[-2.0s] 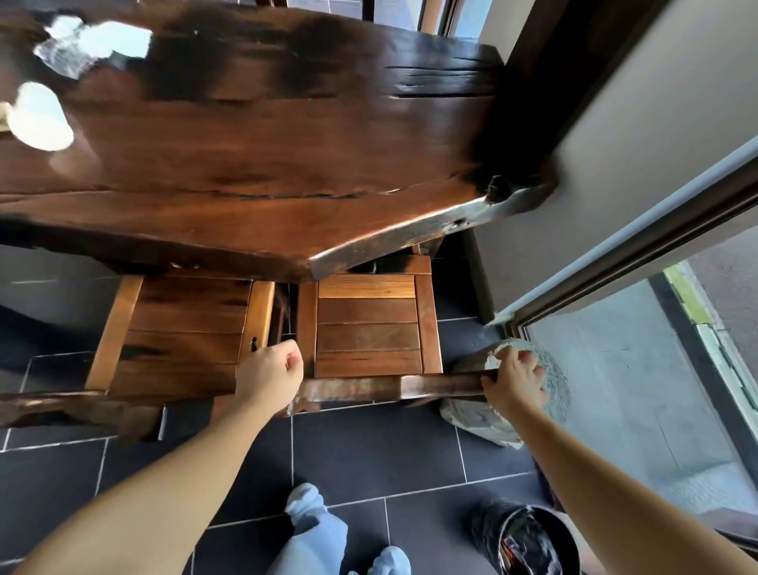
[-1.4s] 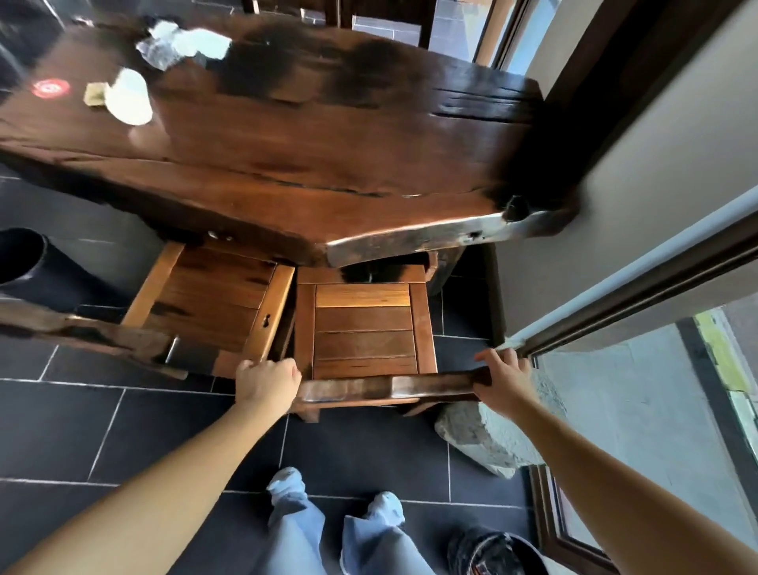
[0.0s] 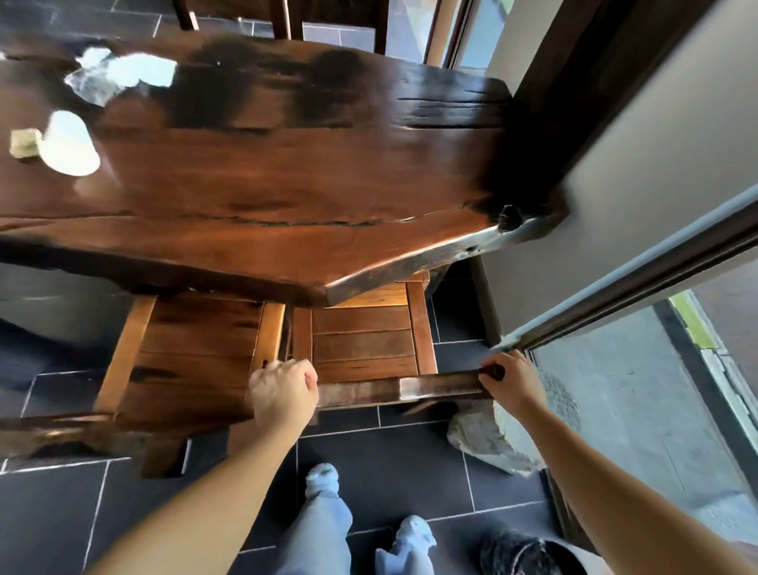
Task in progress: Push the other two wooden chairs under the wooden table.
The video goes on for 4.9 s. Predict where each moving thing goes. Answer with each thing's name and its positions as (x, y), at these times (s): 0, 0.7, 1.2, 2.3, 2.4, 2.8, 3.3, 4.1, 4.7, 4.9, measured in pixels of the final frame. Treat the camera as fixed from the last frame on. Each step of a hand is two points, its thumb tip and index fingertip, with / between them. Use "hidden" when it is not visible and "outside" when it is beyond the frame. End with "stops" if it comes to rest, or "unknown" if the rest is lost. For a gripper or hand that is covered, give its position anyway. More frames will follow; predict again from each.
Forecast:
wooden chair with a pale seat slat: (365, 351) (361, 352) (367, 352) (339, 346) stops
wooden chair with dark-stained seat: (189, 373) (189, 373) (189, 373) (168, 369) (167, 372) (173, 370) (181, 366) stops
left hand: (306, 378)/(311, 380) (313, 374)/(305, 373) (323, 376)/(314, 375) outside outside outside outside outside stops
right hand: (483, 377)/(481, 369) (481, 387)/(490, 363) (485, 376)/(489, 360) (138, 417)/(164, 395) (116, 448)/(150, 417) (167, 449)/(169, 403) (195, 424)/(219, 369) (200, 422)/(246, 376) (208, 414)/(263, 390) (208, 414)/(272, 385)

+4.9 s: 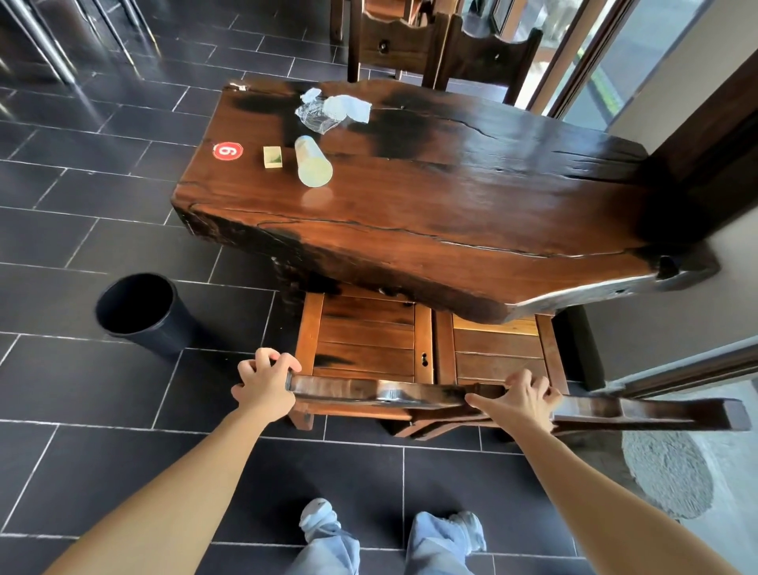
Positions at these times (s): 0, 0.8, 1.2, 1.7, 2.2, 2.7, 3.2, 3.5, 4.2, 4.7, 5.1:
wooden chair with a pale seat slat: (500, 358) (500, 358) (500, 358) (500, 358) (500, 358) (514, 373) (508, 375) (508, 373) (500, 364) stops
left hand: (286, 389)/(297, 364) (286, 392)/(295, 367) (283, 389)/(293, 376) (285, 384)/(297, 373) (440, 366)/(436, 351) (566, 415)/(533, 390) (551, 380)/(537, 388) (544, 367)/(540, 374) (470, 383)/(453, 358) (315, 404)/(315, 369) (280, 413)/(292, 376)
right hand: (468, 397)/(513, 382) (459, 419)/(460, 380) (464, 377)/(464, 367) (466, 399)/(455, 367) (571, 385)/(562, 374) (702, 422)/(705, 398) (686, 408)/(689, 402) (687, 395)/(682, 396) (641, 375)/(634, 364) (493, 432)/(479, 379) (487, 424)/(474, 383)

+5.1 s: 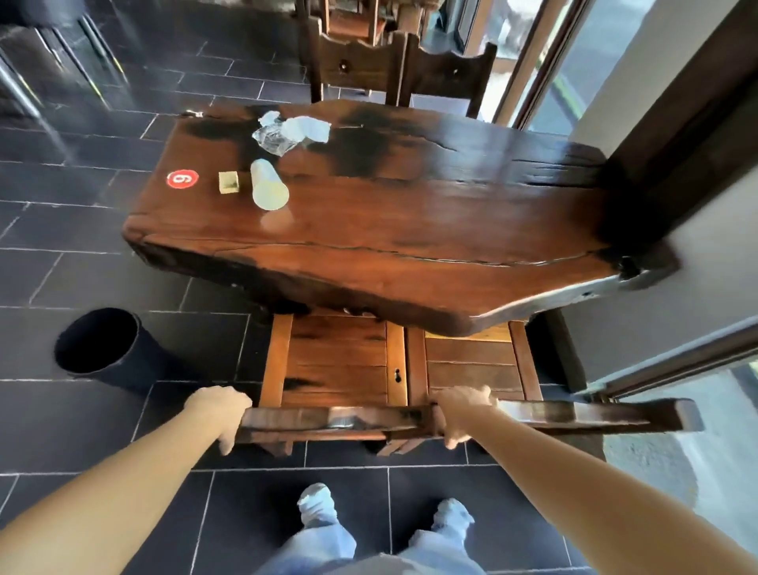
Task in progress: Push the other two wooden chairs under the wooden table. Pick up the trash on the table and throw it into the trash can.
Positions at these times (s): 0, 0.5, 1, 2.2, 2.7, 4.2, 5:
wooden chair with a pale seat slat: (474, 372) (474, 372) (474, 372) (483, 384) (488, 400) hidden hidden
wooden chair with dark-stained seat: (335, 379) (335, 386) (335, 394) (315, 392) stops
left hand: (226, 453)/(243, 411) (219, 469)/(236, 426) (226, 477)/(239, 436) (498, 444)/(480, 402) (500, 471)/(484, 424) outside outside
right hand: (446, 446)/(435, 403) (450, 464)/(435, 415) (452, 480)/(441, 430) (667, 427)/(643, 410) (678, 455)/(653, 437) outside outside

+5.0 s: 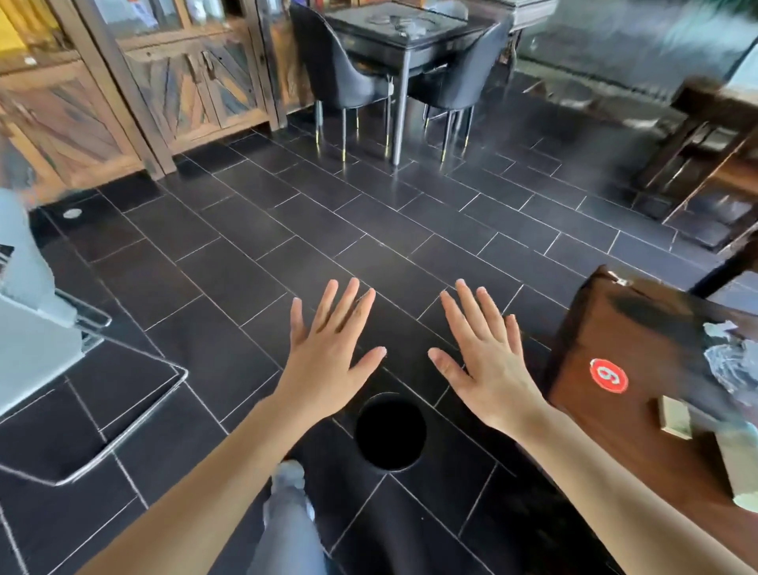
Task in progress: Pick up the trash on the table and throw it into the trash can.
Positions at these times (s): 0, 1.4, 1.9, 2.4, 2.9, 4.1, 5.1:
white paper napkin: (749, 359) (749, 359) (749, 359) (749, 359) (749, 359) (729, 372) (719, 378)
clear plastic wrapper: (732, 370) (732, 370) (732, 370) (732, 370) (732, 370) outside outside
small tan cardboard box: (675, 417) (675, 417) (675, 417) (670, 409) (685, 381) outside (743, 421)
left hand: (382, 347)/(370, 285) (573, 177)/(604, 154) (679, 277)/(718, 274) (721, 321)/(746, 327) (712, 325)/(716, 333) (756, 364)/(745, 363) (734, 368)/(724, 367)
right hand: (433, 347)/(446, 289) (575, 203)/(617, 203) (671, 319)/(719, 341) (674, 393)/(699, 413) (690, 367)/(707, 377) outside (754, 401)/outside

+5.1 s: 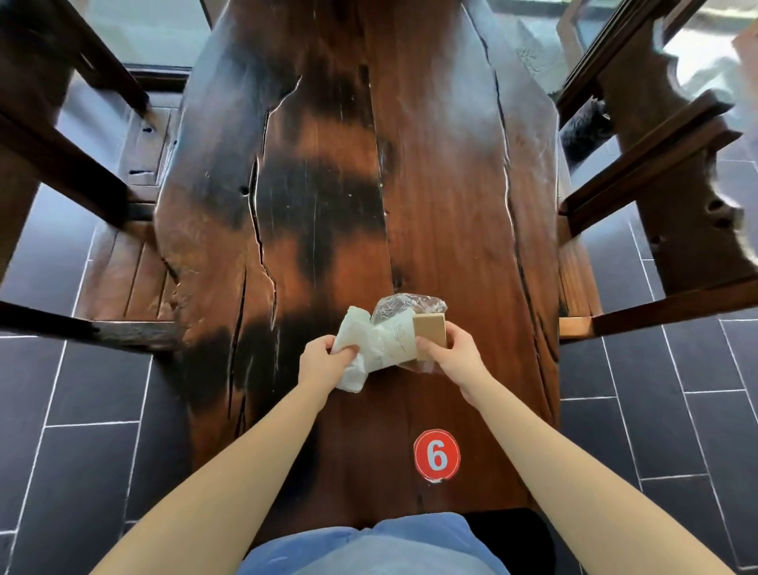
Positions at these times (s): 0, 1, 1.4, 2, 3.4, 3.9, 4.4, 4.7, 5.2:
white paper napkin: (353, 346) (384, 412) (402, 441) (442, 460) (414, 437) (400, 443) (528, 497) outside outside
clear plastic wrapper: (409, 311) (456, 391) (514, 466) outside hidden hidden hidden hidden (553, 548)
small tan cardboard box: (430, 333) (475, 415) (531, 495) outside hidden hidden hidden hidden (559, 564)
left hand: (354, 346)/(351, 352) (381, 410)/(373, 399) (487, 473)/(476, 444) outside (441, 469)/(409, 413) (402, 467)/(396, 448) (525, 505)/(524, 485) outside/(593, 559) (547, 563)/(524, 538)
right hand: (418, 337)/(424, 324) (467, 414)/(479, 408) (542, 495)/(535, 481) outside (444, 493)/(457, 414) (410, 463)/(409, 437) (528, 495)/(535, 495) (594, 573)/(598, 568) outside

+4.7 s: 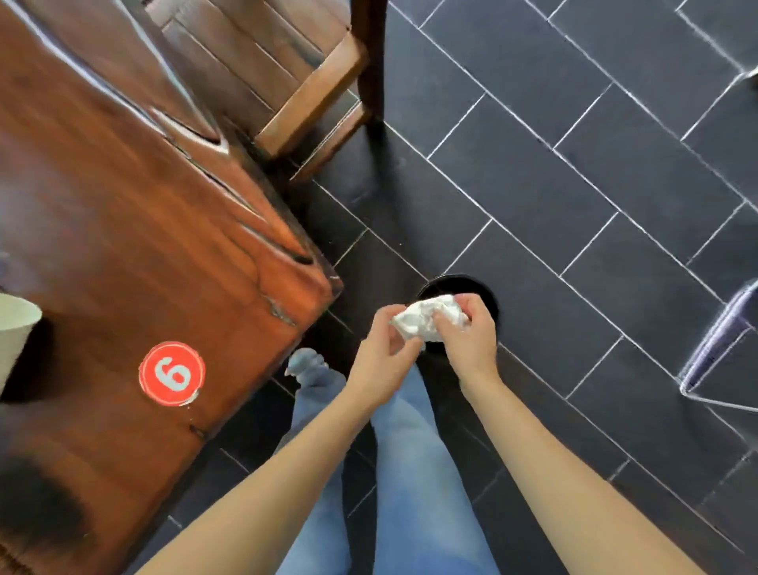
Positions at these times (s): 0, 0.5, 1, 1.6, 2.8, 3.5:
white paper cup: (12, 332) (12, 332) (12, 332) (12, 332) (408, 268) (492, 297)
white paper napkin: (429, 318) (461, 329) (467, 311) stops
left hand: (422, 340)/(410, 310) (455, 316)/(434, 311) (457, 282)/(448, 248) (19, 267)/outside (380, 310)/(350, 242) (465, 300)/(442, 248)
right hand: (435, 314)/(440, 303) (483, 334)/(490, 333) (487, 285)/(489, 275) (121, 242)/(108, 220) (428, 313)/(429, 294) (509, 344)/(537, 317)

